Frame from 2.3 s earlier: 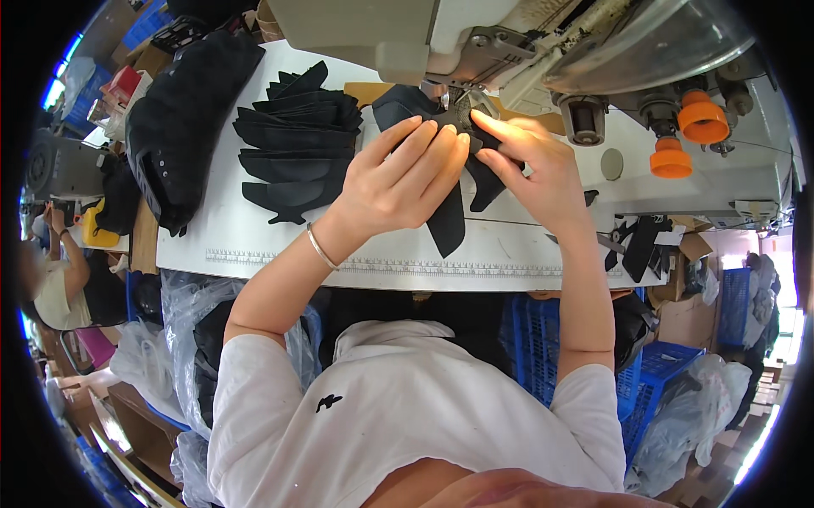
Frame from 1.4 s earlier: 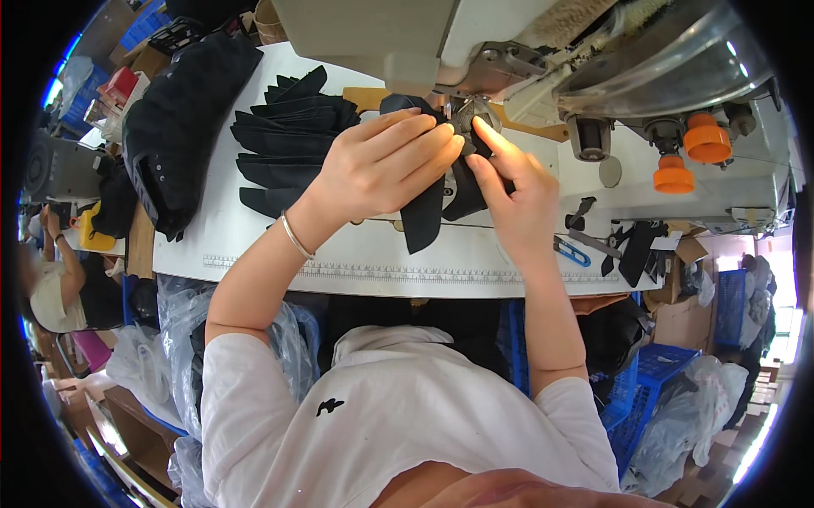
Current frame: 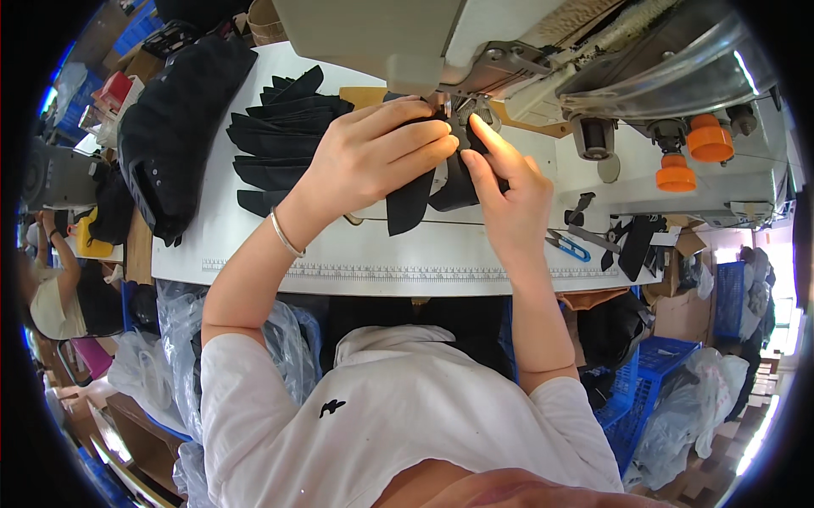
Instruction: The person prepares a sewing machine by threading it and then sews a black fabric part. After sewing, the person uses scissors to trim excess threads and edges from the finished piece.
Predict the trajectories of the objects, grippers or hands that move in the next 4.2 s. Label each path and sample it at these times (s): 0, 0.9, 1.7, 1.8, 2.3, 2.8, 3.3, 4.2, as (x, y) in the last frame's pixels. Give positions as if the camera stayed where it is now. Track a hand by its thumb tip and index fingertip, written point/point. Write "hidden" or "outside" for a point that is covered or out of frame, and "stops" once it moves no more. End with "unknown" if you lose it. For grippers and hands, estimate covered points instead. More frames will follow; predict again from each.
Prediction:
black shoe upper: (432, 171) (431, 160) (416, 114) (413, 111) (413, 109) (429, 111) (428, 120) (427, 123)
left hand: (426, 156)/(447, 140) (416, 175)/(441, 133) (434, 157)/(450, 127) (434, 156)/(449, 128) (435, 157)/(447, 129) (432, 153)/(450, 123) (422, 150)/(448, 128) (448, 163)/(448, 138)
right hand: (465, 157)/(474, 122) (457, 156)/(473, 119) (454, 158)/(470, 119) (455, 158)/(471, 118) (451, 158)/(468, 119) (447, 164)/(483, 119) (443, 166)/(481, 115) (484, 163)/(478, 117)

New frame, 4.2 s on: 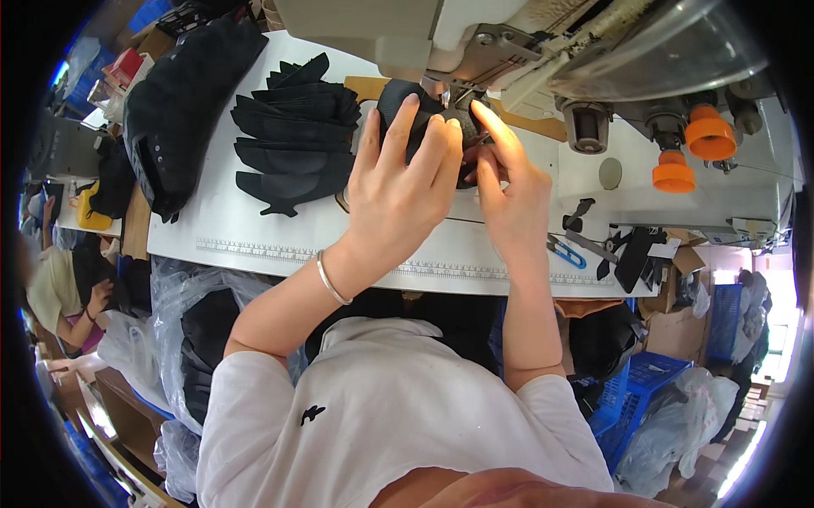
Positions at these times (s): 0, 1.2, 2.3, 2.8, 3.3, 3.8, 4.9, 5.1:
black shoe upper: (426, 114) (426, 124) (438, 161) (440, 166) (424, 143) (444, 153) stops
left hand: (444, 156)/(446, 130) (417, 147)/(439, 118) (426, 119)/(433, 105) (416, 121)/(430, 108) (382, 115)/(417, 88) (394, 141)/(428, 107) (409, 135)/(433, 107) (408, 130)/(426, 108)
right hand: (481, 159)/(478, 112) (486, 155)/(476, 110) (486, 149)/(476, 105) (489, 146)/(478, 107) (455, 154)/(449, 123) (466, 151)/(457, 121) (475, 147)/(465, 119) (472, 144)/(463, 118)

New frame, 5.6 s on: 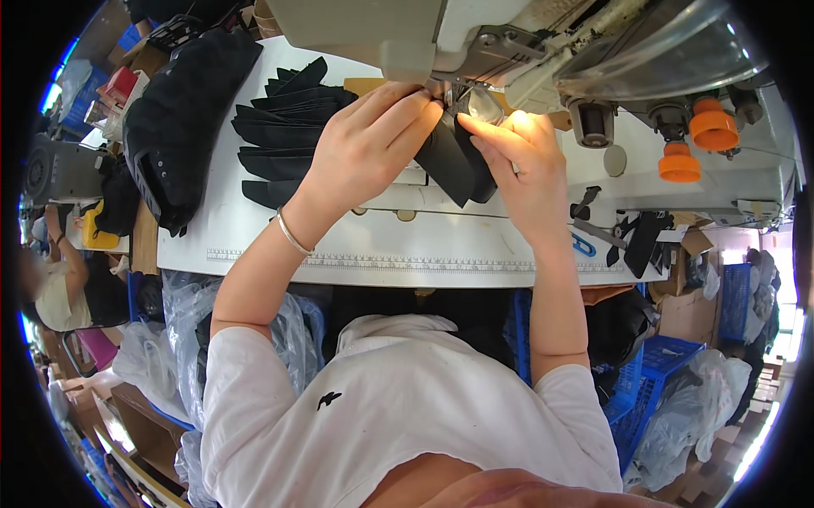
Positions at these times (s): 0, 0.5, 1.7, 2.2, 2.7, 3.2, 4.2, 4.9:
black shoe upper: (454, 152) (453, 144) (461, 133) (458, 118) (465, 119) (468, 123) (477, 133) (474, 135)
left hand: (407, 130)/(433, 105) (407, 155)/(438, 129) (475, 172)/(466, 134) (488, 158)/(474, 127) (483, 159)/(469, 128) (476, 160)/(468, 127) (450, 158)/(455, 128) (439, 150)/(454, 121)
right hand: (473, 145)/(461, 118) (481, 147)/(472, 113) (504, 119)/(504, 106) (509, 122)/(512, 105) (517, 127)/(526, 97) (518, 138)/(534, 101) (515, 151)/(523, 124) (508, 159)/(497, 130)

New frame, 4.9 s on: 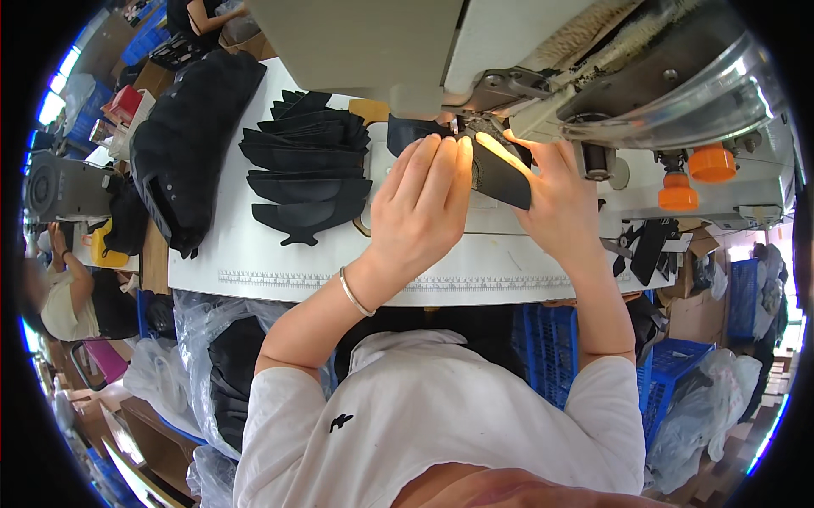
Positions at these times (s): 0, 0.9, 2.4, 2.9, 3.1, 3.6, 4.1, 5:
black shoe upper: (481, 159) (470, 167) (466, 183) (464, 182) (466, 180) (468, 177) (471, 177) (476, 162)
left hand: (447, 176)/(461, 147) (441, 170)/(453, 142) (429, 161)/(441, 146) (430, 163)/(441, 152) (430, 164)/(439, 156) (423, 157)/(438, 148) (425, 155)/(440, 142) (419, 144)/(430, 129)
right hand: (514, 180)/(503, 152) (490, 200)/(492, 158) (479, 215)/(469, 200) (481, 209)/(474, 198) (485, 204)/(476, 193) (486, 190)/(476, 182) (490, 175)/(479, 168) (451, 206)/(480, 151)

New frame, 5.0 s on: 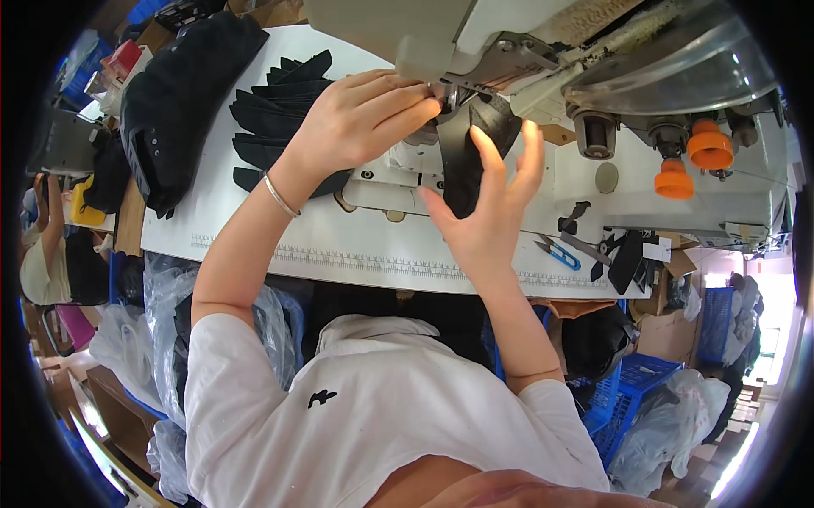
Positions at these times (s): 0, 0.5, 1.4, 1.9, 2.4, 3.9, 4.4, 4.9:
black shoe upper: (468, 142) (477, 126) (477, 113) (476, 115) (363, 244) (418, 244) (425, 249) (426, 254)
blue thread snips: hidden hidden hidden hidden (556, 250) (518, 262) (511, 277) (510, 272)
left hand: (413, 118)/(427, 103) (411, 126)/(434, 110) (404, 118)/(411, 108) (369, 63)/(392, 61) (342, 265)/(326, 216) (431, 272)/(432, 236) (434, 283)/(434, 234) (439, 285)/(440, 242)
right hand: (436, 185)/(473, 132) (488, 174)/(472, 139) (519, 138)/(491, 108) (503, 137)/(487, 104) (558, 256)/(564, 245) (486, 265)/(489, 233) (461, 281)/(464, 268) (457, 280)/(460, 262)

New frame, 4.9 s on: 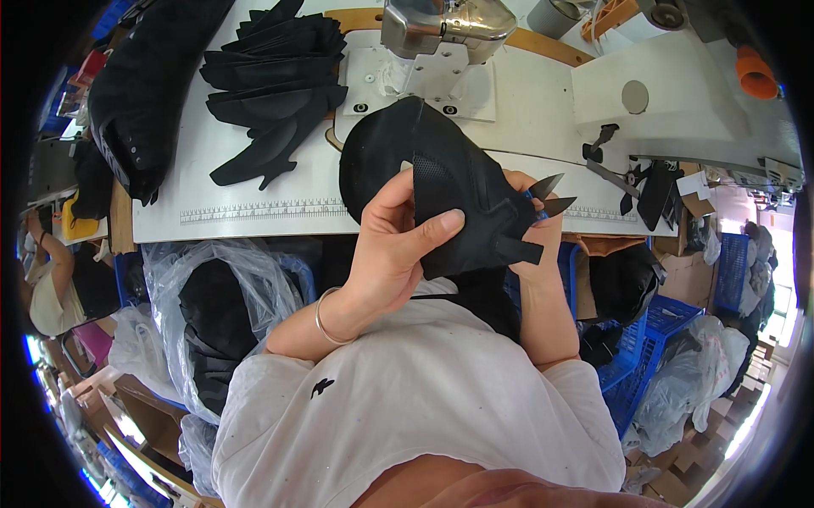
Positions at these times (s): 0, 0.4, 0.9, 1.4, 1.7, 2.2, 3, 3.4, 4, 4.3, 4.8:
black shoe upper: (439, 184) (441, 180) (373, 231) (363, 228) (359, 239) (356, 238) (353, 241) (349, 245) (353, 246) stops
blue thread snips: (543, 201) (547, 212) (547, 203) (534, 190) (513, 221) (507, 220) (498, 208) (491, 212) (503, 218) stops
left hand: (459, 220)/(455, 167) (460, 219)/(454, 167) (457, 245)/(451, 197) (455, 263)/(439, 198) (448, 274)/(430, 212) (450, 252)/(437, 204) (445, 236)/(440, 202) (447, 248)/(443, 234) (448, 267)/(446, 253) (448, 268)/(445, 230) (447, 259)/(449, 234)
right hand: (481, 214)/(482, 192) (490, 218)/(491, 200) (494, 209)/(487, 200) (519, 233)/(515, 162) (523, 251)/(520, 197) (515, 246)/(511, 197) (493, 226)/(496, 187) (486, 232)/(481, 192) (499, 236)/(506, 197) stops

